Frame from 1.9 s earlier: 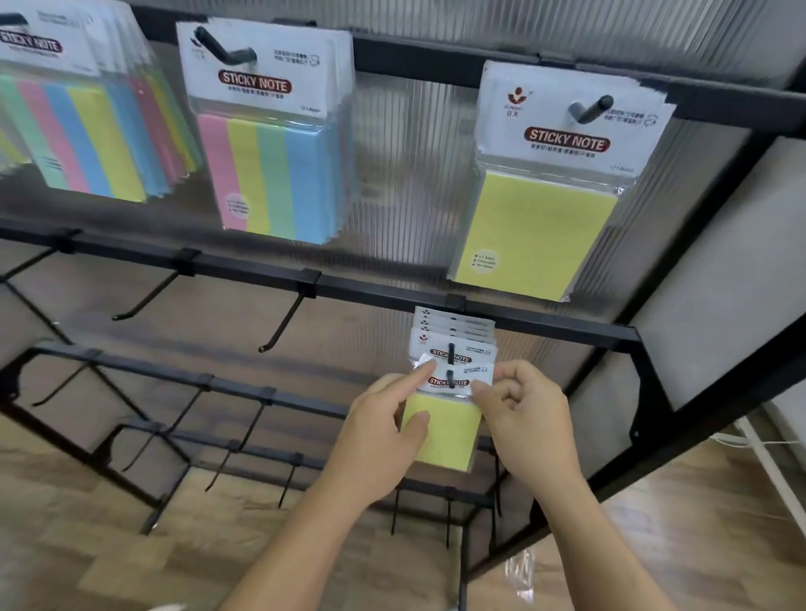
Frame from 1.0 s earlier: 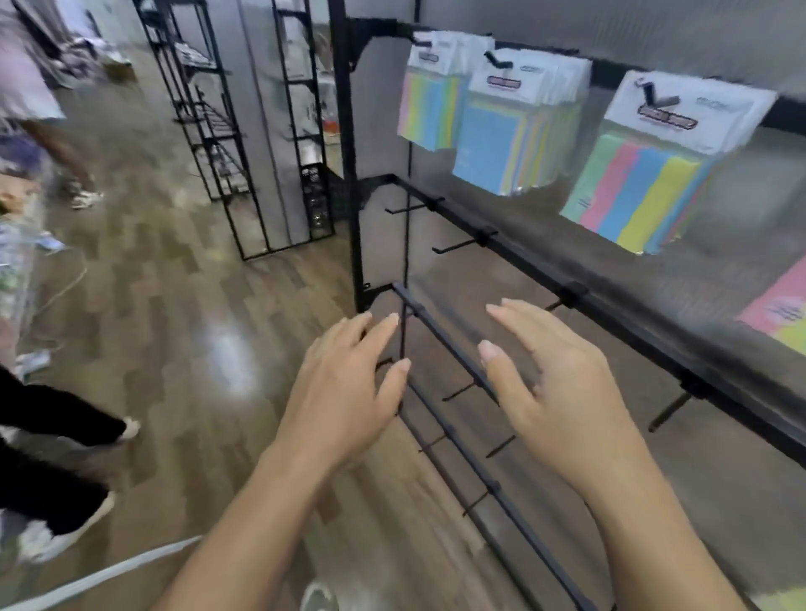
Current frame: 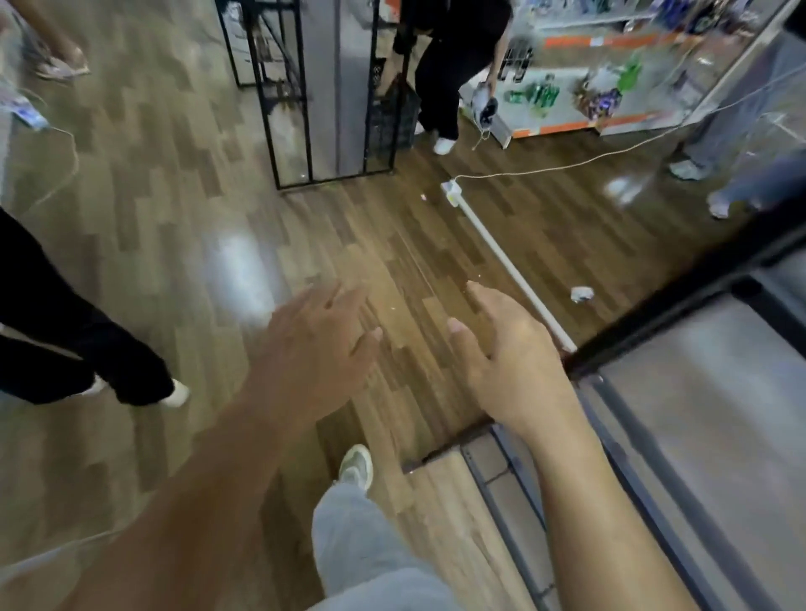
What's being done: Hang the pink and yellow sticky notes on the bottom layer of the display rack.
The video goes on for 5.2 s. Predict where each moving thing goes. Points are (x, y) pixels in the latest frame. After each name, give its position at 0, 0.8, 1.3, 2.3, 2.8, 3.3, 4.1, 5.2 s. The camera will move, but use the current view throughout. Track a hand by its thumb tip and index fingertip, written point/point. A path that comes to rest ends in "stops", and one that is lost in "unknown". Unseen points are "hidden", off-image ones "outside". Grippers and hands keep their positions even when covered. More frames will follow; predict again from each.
left hand: (376, 324)/(363, 288) outside outside outside outside outside outside outside
right hand: (452, 318)/(470, 278) outside outside outside outside outside outside outside

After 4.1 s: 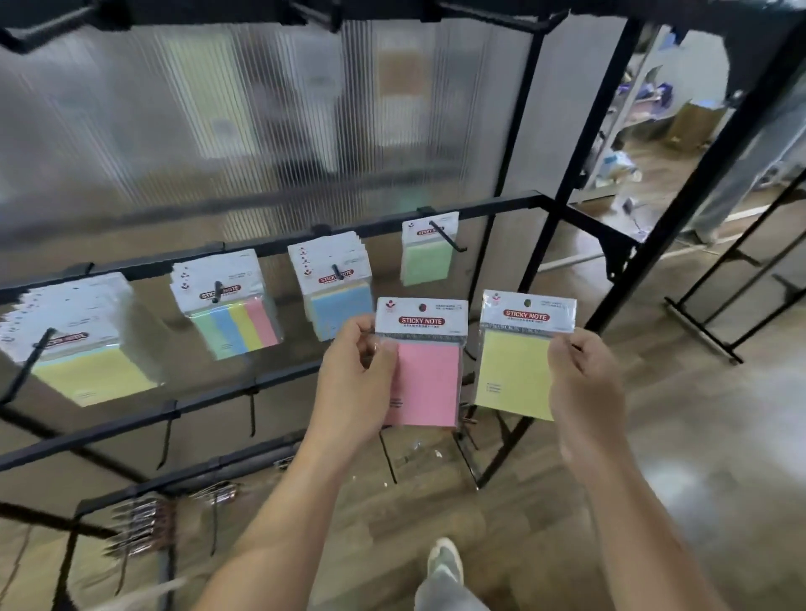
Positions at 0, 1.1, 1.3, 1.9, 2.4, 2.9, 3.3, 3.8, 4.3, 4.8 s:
pink sticky note pack: (421, 365) (772, 318) (801, 281) outside outside outside outside outside outside outside
yellow sticky note pack: (521, 358) outside outside outside outside outside outside outside outside outside
left hand: (385, 334)/(395, 317) (763, 305)/(776, 292) (796, 270)/outside outside outside outside outside outside outside outside
right hand: (558, 337)/(540, 333) outside outside outside outside outside outside outside outside outside

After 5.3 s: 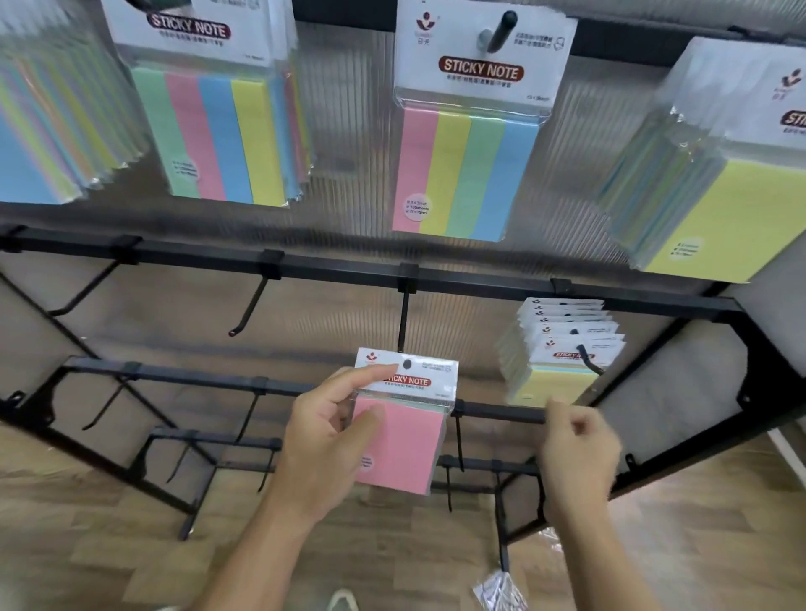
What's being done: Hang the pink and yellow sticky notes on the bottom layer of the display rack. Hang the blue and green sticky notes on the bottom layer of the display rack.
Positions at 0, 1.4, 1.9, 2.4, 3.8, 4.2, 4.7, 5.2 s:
pink sticky note pack: (402, 425) (405, 320) (405, 320) hidden hidden hidden hidden hidden
left hand: (381, 408)/(402, 370) (339, 337)/(338, 306) outside outside outside outside outside outside
right hand: (552, 388)/(548, 419) (439, 309)/(435, 284) (96, 476)/(102, 425) outside outside outside outside outside

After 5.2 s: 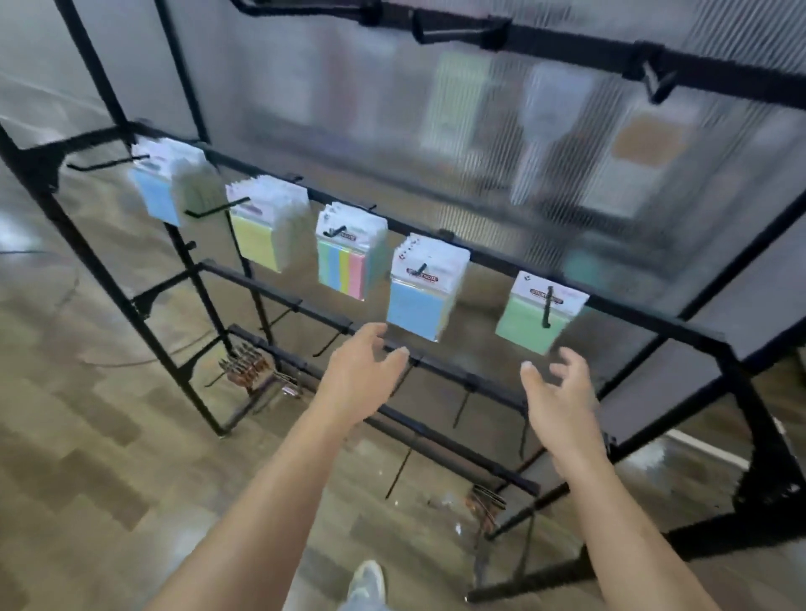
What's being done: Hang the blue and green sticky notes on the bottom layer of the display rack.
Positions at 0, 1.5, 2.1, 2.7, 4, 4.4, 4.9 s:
blue sticky note pack: (419, 300) (405, 345) (545, 520) outside hidden hidden hidden
green sticky note pack: (538, 316) (504, 380) outside outside hidden hidden hidden
left hand: (403, 345)/(386, 321) (402, 329)/(413, 330) (546, 494)/(570, 503) outside unknown
right hand: (526, 359)/(558, 342) (531, 378)/(526, 368) outside outside unknown

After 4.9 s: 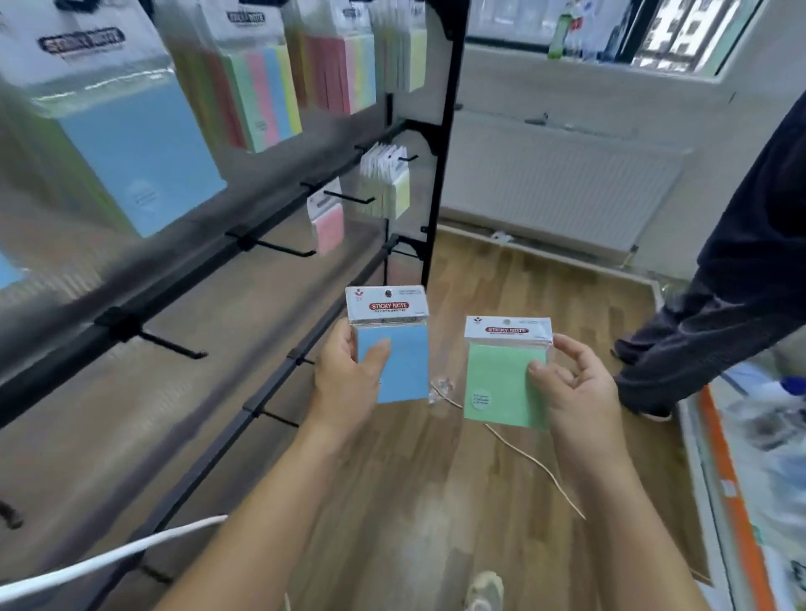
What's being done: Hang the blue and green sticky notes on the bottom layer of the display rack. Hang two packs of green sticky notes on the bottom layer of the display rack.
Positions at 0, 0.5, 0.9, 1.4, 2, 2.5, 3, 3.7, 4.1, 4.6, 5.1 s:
blue sticky note pack: (392, 346) (385, 251) (363, 240) (393, 232) (415, 216) (407, 219) (396, 226) (390, 223) (356, 224) (342, 213) (342, 213)
green sticky note pack: (506, 373) (451, 225) (408, 214) (431, 201) (441, 176) (439, 175) (430, 180) (416, 181) (414, 175) (419, 163) hidden
left hand: (387, 336)/(385, 321) (376, 244)/(359, 222) (362, 231)/(342, 220) (388, 225)/(372, 213) (397, 215)/(387, 173) (396, 215)/(389, 188) (387, 219)/(369, 197) (382, 223)/(366, 197) (351, 220)/(325, 200) (358, 226)/(331, 221) (357, 371)/(293, 390)
right hand: (532, 361)/(541, 336) (458, 220)/(454, 190) (404, 217)/(395, 202) (427, 204)/(415, 192) (439, 179)/(424, 162) (441, 175)/(422, 155) (433, 179)/(411, 160) (421, 180)/(400, 163) (415, 177)/(395, 160) (415, 197)/(395, 187) (372, 291)/(324, 274)

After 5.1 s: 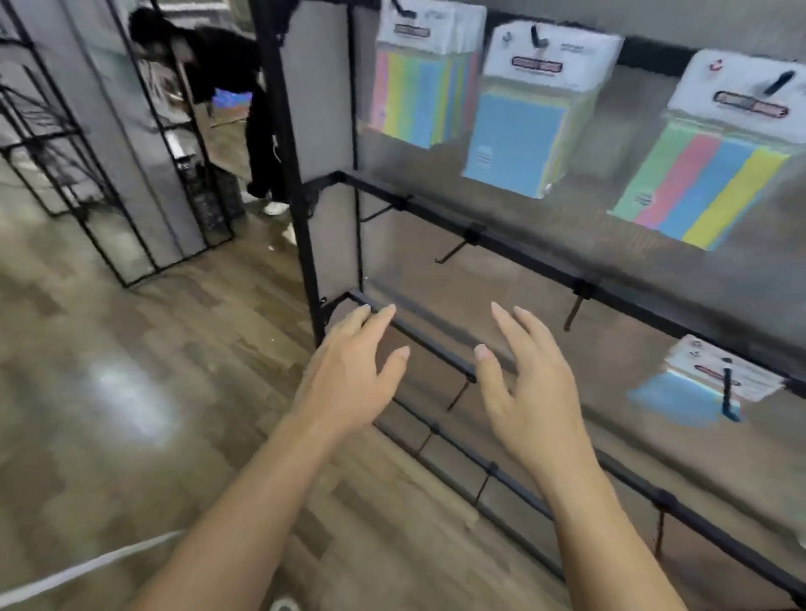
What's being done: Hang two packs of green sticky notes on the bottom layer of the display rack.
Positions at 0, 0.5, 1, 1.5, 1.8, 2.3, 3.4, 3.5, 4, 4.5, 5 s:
green sticky note pack: hidden hidden hidden hidden (24, 53) (24, 53) (24, 53) (24, 53) outside outside outside
left hand: (403, 343)/(390, 297) (122, 268)/(113, 242) (25, 194)/(19, 190) outside outside outside outside outside outside outside outside
right hand: (478, 347)/(489, 301) (187, 257)/(208, 233) (67, 174)/(81, 164) outside outside outside (10, 54)/(30, 53) (15, 53)/(28, 53) outside outside outside

